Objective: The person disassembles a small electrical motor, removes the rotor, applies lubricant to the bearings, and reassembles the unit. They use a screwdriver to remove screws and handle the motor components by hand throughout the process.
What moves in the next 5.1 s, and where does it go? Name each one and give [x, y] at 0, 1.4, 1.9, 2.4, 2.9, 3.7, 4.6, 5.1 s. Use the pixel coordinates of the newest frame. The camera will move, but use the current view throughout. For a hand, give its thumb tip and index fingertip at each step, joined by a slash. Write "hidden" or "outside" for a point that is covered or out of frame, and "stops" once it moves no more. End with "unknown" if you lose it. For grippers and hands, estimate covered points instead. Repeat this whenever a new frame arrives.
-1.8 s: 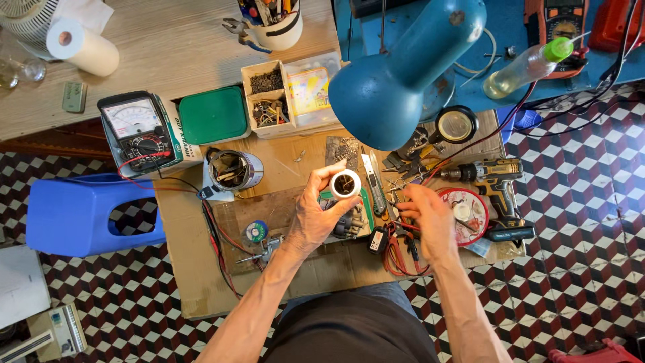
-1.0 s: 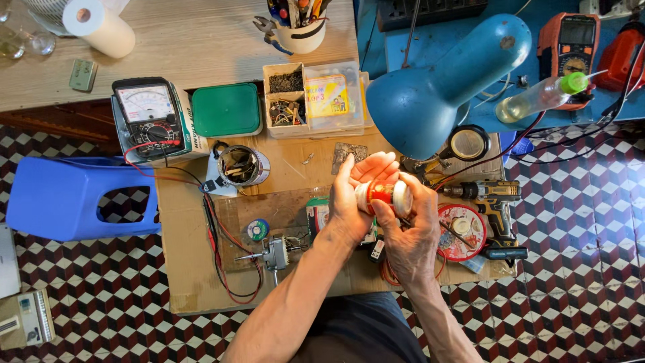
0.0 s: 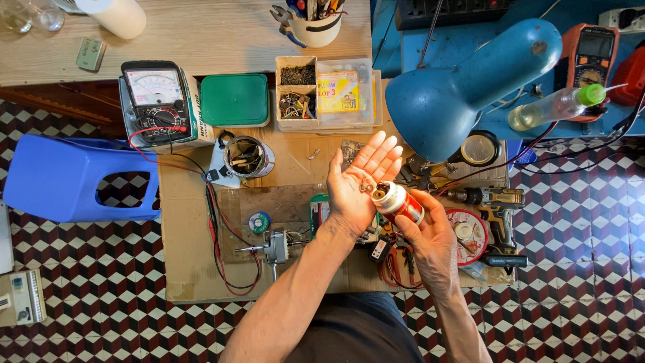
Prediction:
small white bottle with red label: [399, 203] [477, 244] [471, 251] stops
small dark washer: [365, 188] [393, 213] [385, 204] [381, 198] [380, 200] [390, 197] [392, 202] [403, 205]
left hand: [339, 147]/[383, 133] [373, 167]/[419, 169] [354, 160]/[409, 154] [348, 156]/[404, 152] [349, 159]/[404, 155] [348, 159]/[401, 156] [353, 159]/[406, 157] [359, 159]/[412, 159]
right hand: [402, 220]/[413, 193] [460, 245]/[493, 246] [388, 219]/[395, 204] [387, 206]/[388, 197] [385, 204]/[389, 192] [396, 199]/[390, 193] [403, 203]/[395, 199] [411, 208]/[406, 204]

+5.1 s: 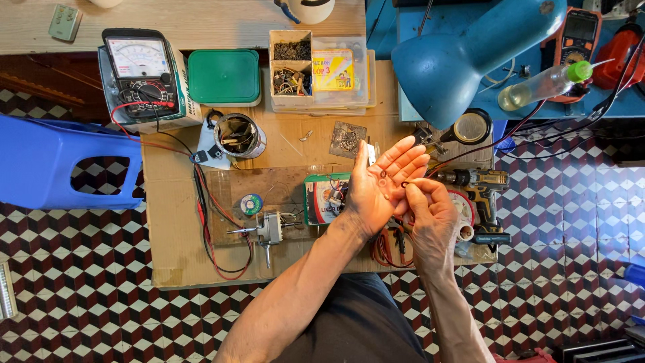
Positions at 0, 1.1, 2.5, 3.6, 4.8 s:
small white bottle with red label: [464, 232] [464, 232] [471, 251] [433, 249] [434, 252]
small dark washer: [383, 173] [377, 178] [454, 225] hidden hidden
left hand: [360, 141]/[411, 141] [353, 144]/[404, 143] [436, 198]/[472, 195] [413, 250]/[428, 191] [454, 259]/[433, 235]
right hand: [412, 187]/[407, 184] [411, 186]/[403, 180] [468, 267]/[481, 246] [434, 266]/[444, 241] [459, 208]/[461, 195]

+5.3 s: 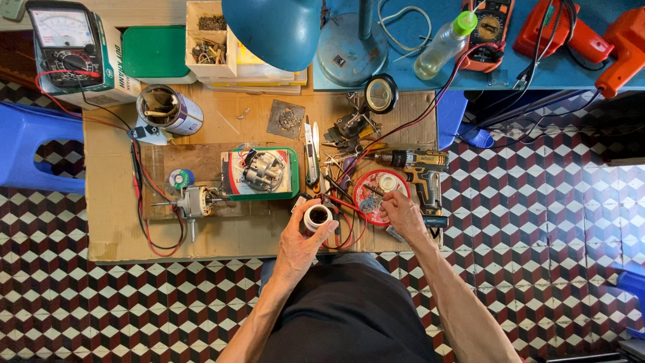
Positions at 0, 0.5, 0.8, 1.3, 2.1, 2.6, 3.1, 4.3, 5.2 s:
small white bottle with red label: [316, 219] [315, 219] [316, 221] [315, 217] [325, 216] [322, 217] [338, 207] [348, 207] [414, 247]
white bottle cap: [388, 184] [388, 184] [387, 185] [378, 187] [332, 204] [320, 210] [341, 201] [353, 200] [401, 246]
left hand: [333, 225]/[321, 204] [332, 228]/[318, 205] [332, 229]/[317, 206] [333, 226]/[317, 200] [341, 227]/[323, 198] [339, 224]/[326, 195] [356, 215]/[344, 190] [362, 215]/[351, 184] [379, 210]/[378, 201]
right hand: [385, 202]/[384, 200] [391, 183]/[401, 180] [380, 185]/[400, 180] [385, 181]/[379, 177] [344, 210]/[339, 193] [337, 222]/[333, 200] [340, 240]/[352, 188] [350, 245]/[361, 188] [400, 252]/[426, 233]

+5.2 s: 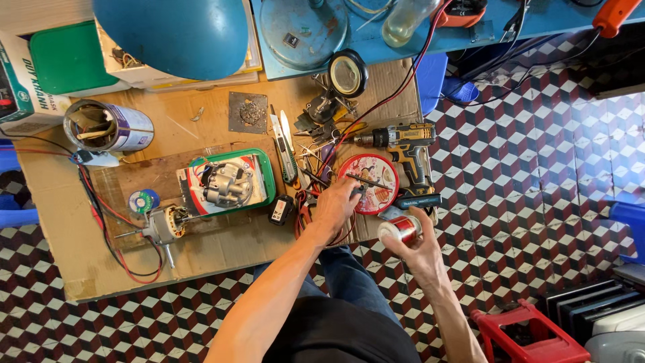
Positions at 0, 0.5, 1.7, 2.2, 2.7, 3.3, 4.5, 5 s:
small white bottle with red label: [401, 230] [398, 197] [373, 161] stops
white bottle cap: [388, 233] [409, 201] [379, 162] stops
small electric motor with shaft: [165, 224] [165, 224] [165, 224] [171, 216] [157, 220] [134, 227] [166, 194] [158, 191]
left hand: [360, 194]/[358, 184] [358, 190]/[356, 188] [165, 256]/[172, 243] [167, 219]/[160, 219] [148, 218]/[160, 218] [92, 233]/[132, 227] [127, 200]/[159, 187] [116, 197]/[153, 184]
right hand: [387, 241]/[411, 212] [386, 204]/[409, 186] [205, 235]/[207, 234] [225, 213]/[230, 215] [205, 237]/[210, 237] [134, 246]/[144, 221] [187, 210]/[194, 193] [184, 210]/[191, 193]

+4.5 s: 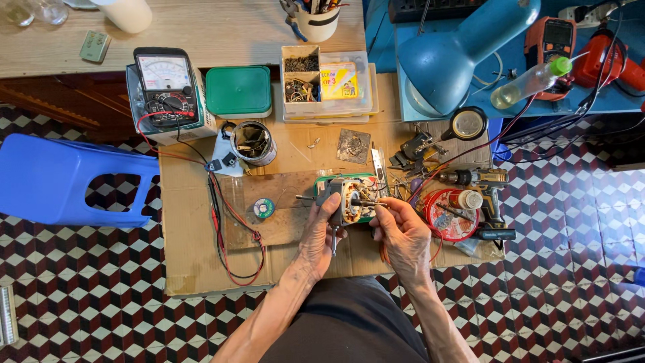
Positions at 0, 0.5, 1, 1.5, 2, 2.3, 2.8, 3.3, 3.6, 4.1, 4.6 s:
small electric motor with shaft: [345, 201] [343, 197] [340, 193] [345, 197] [344, 196] [351, 197] [353, 196] [347, 194] [358, 195] stops
left hand: [333, 200]/[335, 196] [331, 195]/[334, 192] [328, 191]/[331, 190] [337, 194]/[338, 192] [334, 193]/[338, 192] [336, 193]/[344, 194] [341, 197]/[345, 195] [347, 197]/[337, 182] [345, 189]/[357, 186] stops
right hand: [380, 211]/[378, 200] [379, 211]/[377, 200] [393, 202]/[390, 197] [404, 182]/[399, 182] [392, 182]/[389, 182] [395, 184]/[395, 184] [394, 188]/[399, 188] [396, 185]/[397, 188] [395, 195]/[403, 193] [407, 203]/[406, 196] [405, 207]/[401, 198]

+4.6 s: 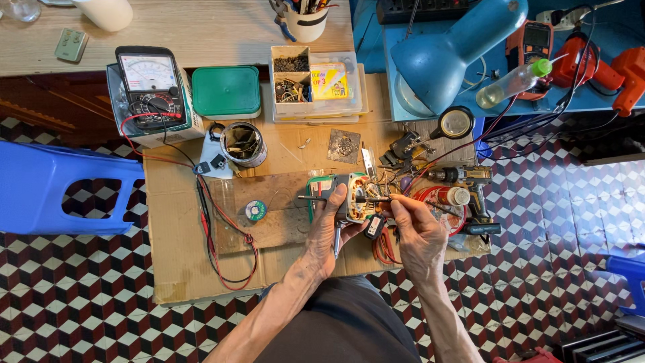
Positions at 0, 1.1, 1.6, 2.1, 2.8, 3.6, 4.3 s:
small electric motor with shaft: [349, 198] [350, 198] [346, 192] [346, 192] [351, 196] [351, 201] [276, 197]
left hand: [340, 191]/[346, 187] [344, 191]/[353, 190] [343, 189]/[339, 180] [343, 189]/[347, 187] [351, 197]/[346, 182] [331, 188]/[349, 187] [243, 194]/[276, 186]
right hand: [397, 208]/[393, 198] [395, 212]/[391, 199] [389, 204]/[386, 194] [388, 213]/[389, 200] [374, 211]/[375, 201] [371, 212]/[372, 201] [349, 218]/[370, 176]

